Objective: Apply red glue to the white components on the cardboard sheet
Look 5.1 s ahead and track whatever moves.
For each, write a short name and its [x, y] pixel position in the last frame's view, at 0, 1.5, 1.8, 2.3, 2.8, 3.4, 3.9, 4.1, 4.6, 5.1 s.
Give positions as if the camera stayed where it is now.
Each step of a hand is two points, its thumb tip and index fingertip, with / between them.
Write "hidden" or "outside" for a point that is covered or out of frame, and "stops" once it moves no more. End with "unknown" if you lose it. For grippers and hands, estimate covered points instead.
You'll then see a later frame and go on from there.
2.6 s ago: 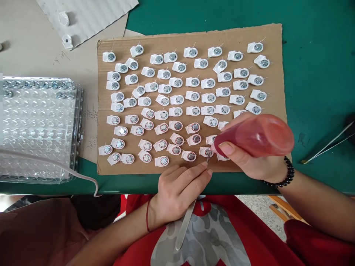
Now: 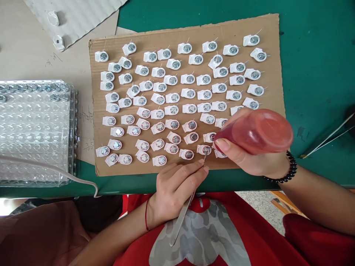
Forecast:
red glue squeeze bottle: [254, 132] [327, 119] [288, 137] [251, 149] [252, 149] [252, 144] [253, 140] [253, 140] [255, 139] [255, 137]
flat-handled metal tweezers: [187, 204] [170, 177] [169, 171] [169, 165] [169, 166] [168, 168] stops
left hand: [198, 179]/[207, 172] [194, 160]/[200, 160] [194, 158]/[198, 159] stops
right hand: [211, 141]/[220, 135] [262, 126]/[250, 128] [229, 148]/[236, 140] [212, 158]/[222, 149] [212, 155]/[222, 148] [210, 152]/[219, 147] [210, 149]/[219, 145] [209, 148]/[219, 145] [210, 147]/[221, 145] [210, 145]/[222, 146]

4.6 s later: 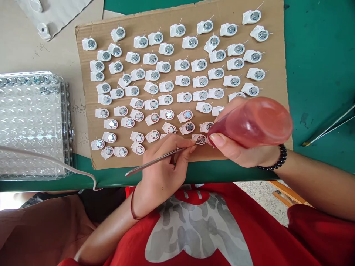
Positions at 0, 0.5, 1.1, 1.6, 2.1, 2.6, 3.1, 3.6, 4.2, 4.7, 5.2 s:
red glue squeeze bottle: [251, 123] [251, 121] [252, 120] [254, 117] [254, 116] [255, 115] hidden hidden hidden [288, 69] [256, 92]
flat-handled metal tweezers: [161, 159] [161, 159] [160, 158] [160, 158] [160, 157] [159, 156] [123, 166] [189, 182] [194, 178] [197, 179] [199, 180]
left hand: [189, 147]/[192, 148] [189, 147]/[192, 148] [189, 147]/[193, 147] [189, 146]/[192, 146] [189, 146]/[190, 146] [189, 146]/[190, 145] [176, 144]/[181, 140] [198, 148]/[212, 145] [201, 149]/[211, 146] stops
right hand: [203, 135]/[215, 132] [203, 133]/[217, 133] [204, 133]/[218, 134] [208, 130]/[222, 130] [208, 130]/[220, 130] [210, 129]/[224, 127] unknown

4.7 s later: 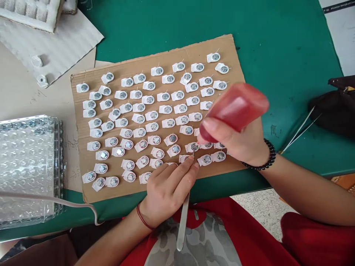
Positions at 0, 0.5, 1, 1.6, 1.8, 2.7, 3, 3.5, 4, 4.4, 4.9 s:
red glue squeeze bottle: [234, 111] [219, 124] [220, 123] [220, 121] [222, 120] [225, 123] [227, 123] [245, 113] [246, 130] [226, 137] [224, 137]
flat-handled metal tweezers: [186, 203] [188, 204] [187, 204] [187, 203] [186, 203] [185, 201] [185, 200] [186, 197] [167, 161] [162, 148] [161, 147]
left hand: [189, 172]/[198, 168] [188, 172]/[198, 168] [188, 172]/[197, 169] [189, 172]/[197, 168] [188, 172]/[197, 168] [190, 171]/[198, 167] [191, 171]/[198, 168] [189, 171]/[197, 167] [185, 154]/[188, 155] [185, 149]/[188, 151] [185, 148]/[187, 149]
right hand: [198, 127]/[209, 129] [190, 138]/[201, 138] [189, 136]/[201, 135] [191, 132]/[202, 132] [191, 131]/[204, 133] [192, 137]/[208, 131] [192, 138]/[210, 132] [203, 128]/[212, 128] [201, 144]/[214, 144] [191, 153]/[201, 140] [189, 150]/[198, 140]

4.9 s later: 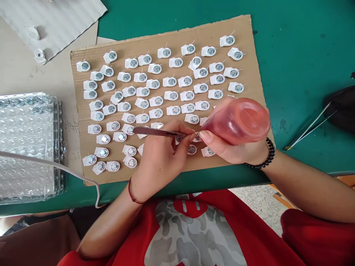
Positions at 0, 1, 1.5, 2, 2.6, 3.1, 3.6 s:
red glue squeeze bottle: [236, 122] [237, 121] [238, 118] [240, 116] [241, 116] [249, 104] [241, 109]
right hand: [196, 135]/[205, 126] [196, 134]/[209, 127] [196, 133]/[213, 126] [199, 128]/[218, 127] [198, 129]/[219, 127] [208, 119]/[220, 121] [203, 122]/[214, 122]

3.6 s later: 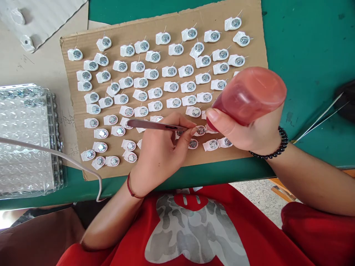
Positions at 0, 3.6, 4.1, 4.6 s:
red glue squeeze bottle: [248, 98] hidden [311, 23] hidden
flat-handled metal tweezers: [161, 126] [75, 130] [35, 159] outside
left hand: [192, 129]/[192, 130] [88, 143]/[59, 112] [92, 137]/[87, 135] outside/[13, 142]

